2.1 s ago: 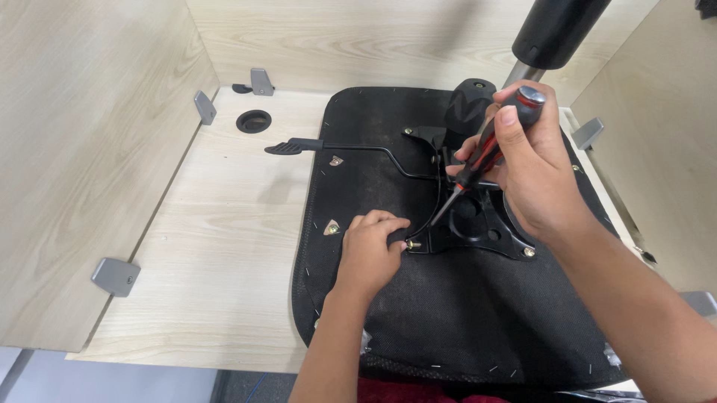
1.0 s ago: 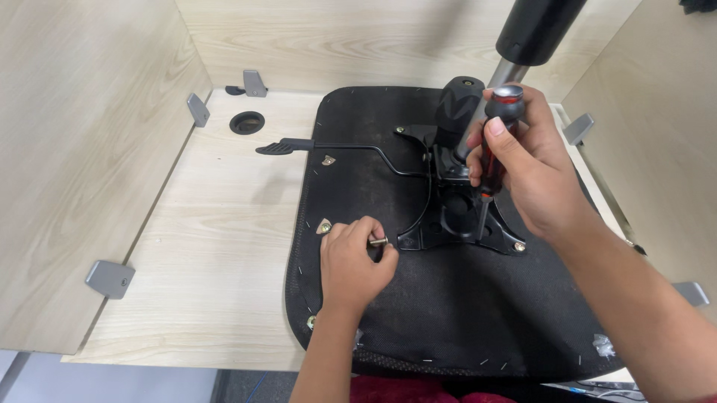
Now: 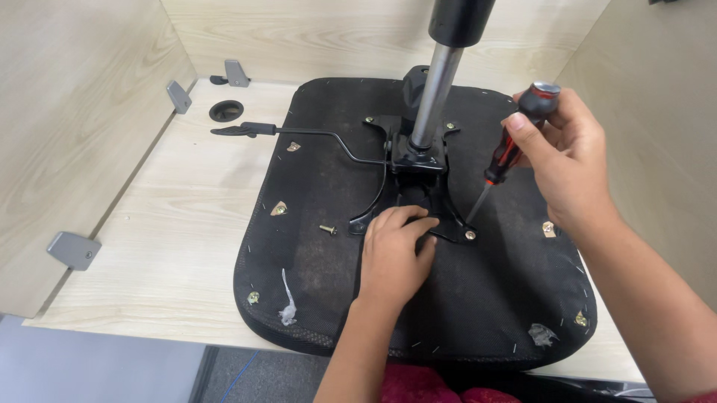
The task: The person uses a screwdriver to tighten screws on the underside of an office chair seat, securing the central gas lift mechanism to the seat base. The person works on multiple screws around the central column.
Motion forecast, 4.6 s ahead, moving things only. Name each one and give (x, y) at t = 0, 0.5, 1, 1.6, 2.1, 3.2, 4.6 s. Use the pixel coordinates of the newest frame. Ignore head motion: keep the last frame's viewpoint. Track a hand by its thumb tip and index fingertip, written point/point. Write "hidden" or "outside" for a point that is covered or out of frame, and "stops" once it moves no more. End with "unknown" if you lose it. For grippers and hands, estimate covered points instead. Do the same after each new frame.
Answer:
red and black screwdriver: (511, 148) (519, 154) (519, 161) (524, 158) (519, 161) (528, 168) (510, 167)
left hand: (432, 238)/(434, 221) (450, 260)/(466, 238) stops
right hand: (514, 117)/(520, 103) (523, 124)/(528, 109) (524, 135)/(526, 119) (528, 134)/(532, 115) (523, 137)/(525, 118) (536, 146)/(539, 127) (507, 149)/(515, 106)

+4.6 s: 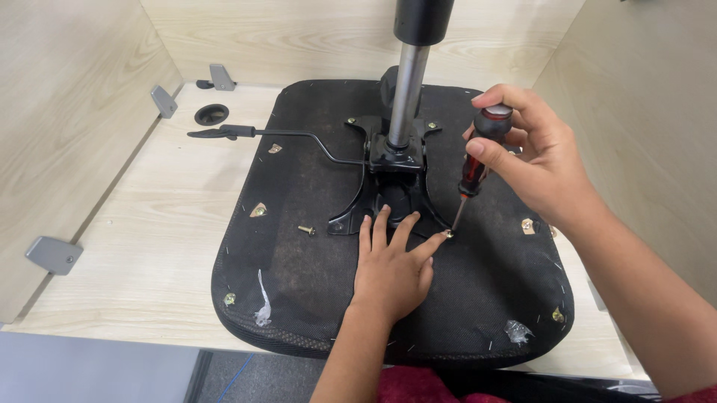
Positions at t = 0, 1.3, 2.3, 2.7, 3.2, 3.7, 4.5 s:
red and black screwdriver: (476, 165) (496, 163) (484, 167) (493, 165) (484, 167) (497, 162) (482, 169)
left hand: (428, 263)/(443, 234) (428, 261)/(443, 234) (460, 210)/(453, 159) (487, 169)/(486, 140) (486, 174)/(481, 139) (489, 188)/(475, 124) (491, 202)/(489, 152)
right hand: (472, 148)/(479, 105) (504, 137)/(518, 110) (484, 157)/(492, 114) (498, 157)/(492, 123) (480, 156)/(474, 114) (504, 157)/(484, 116) (478, 166)/(468, 136)

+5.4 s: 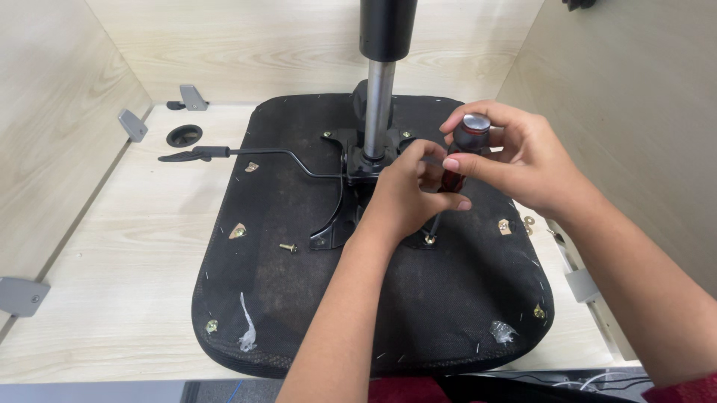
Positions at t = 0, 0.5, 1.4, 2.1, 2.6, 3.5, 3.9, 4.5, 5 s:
left hand: (466, 207)/(442, 158) (459, 199)/(436, 143) (453, 200)/(443, 164) (451, 201)/(449, 159) (458, 208)/(445, 171) (467, 196)/(460, 162) (468, 196)/(448, 153) (446, 202)/(438, 156) (465, 195)/(435, 164)
right hand: (449, 165)/(447, 135) (449, 168)/(431, 132) (442, 166)/(431, 140) (453, 167)/(443, 144) (441, 165)/(437, 136) (440, 167)/(438, 135) (441, 166)/(436, 119) (444, 184)/(438, 153) (441, 171)/(440, 145)

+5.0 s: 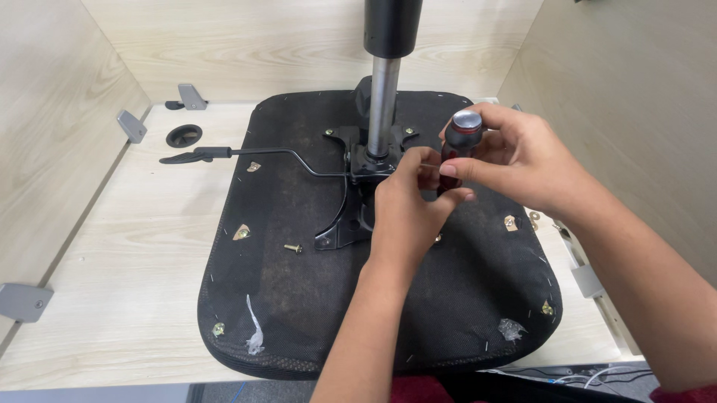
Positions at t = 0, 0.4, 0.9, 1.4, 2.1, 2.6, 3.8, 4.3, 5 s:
left hand: (472, 194)/(441, 163) (448, 195)/(432, 147) (454, 192)/(454, 158) (461, 200)/(446, 168) (465, 200)/(442, 167) (452, 195)/(444, 159) (470, 196)/(454, 171) (464, 196)/(448, 168) (468, 196)/(443, 157)
right hand: (447, 170)/(445, 143) (457, 172)/(441, 134) (457, 162)/(451, 126) (447, 169)/(445, 128) (440, 164)/(434, 121) (445, 160)/(432, 123) (457, 166)/(456, 132) (447, 166)/(449, 134) (445, 172)/(443, 139)

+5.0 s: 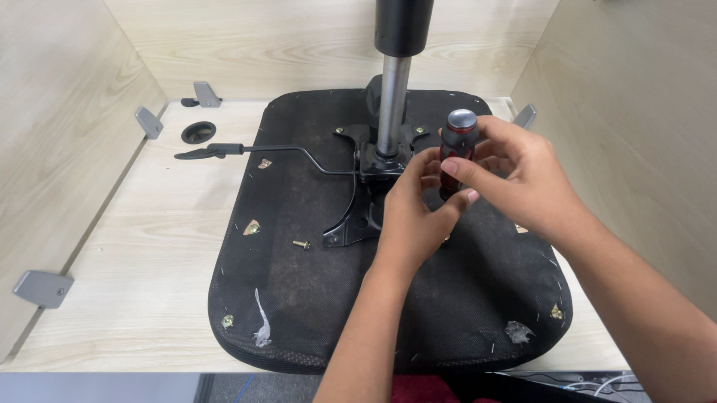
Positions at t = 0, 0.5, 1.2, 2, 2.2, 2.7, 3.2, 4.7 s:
left hand: (475, 193)/(449, 154) (453, 186)/(434, 155) (459, 193)/(444, 158) (468, 182)/(456, 150) (473, 182)/(459, 150) (468, 178)/(459, 149) (475, 179)/(460, 153) (475, 191)/(446, 154)
right hand: (451, 169)/(450, 136) (436, 177)/(447, 125) (432, 174)/(455, 128) (455, 156)/(451, 125) (451, 155)/(456, 121) (464, 147)/(448, 128) (458, 159)/(460, 129) (453, 157)/(452, 118)

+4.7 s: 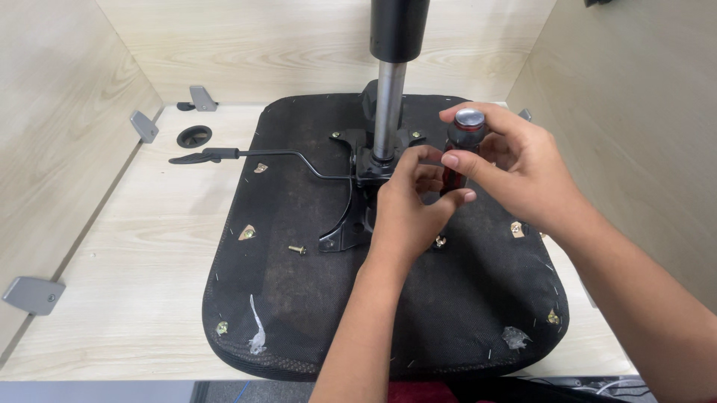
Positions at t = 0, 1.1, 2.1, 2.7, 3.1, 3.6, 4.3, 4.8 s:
left hand: (472, 196)/(443, 158) (459, 190)/(440, 147) (444, 194)/(433, 167) (448, 193)/(437, 167) (466, 197)/(444, 173) (464, 199)/(450, 178) (474, 202)/(447, 179) (462, 193)/(444, 174)

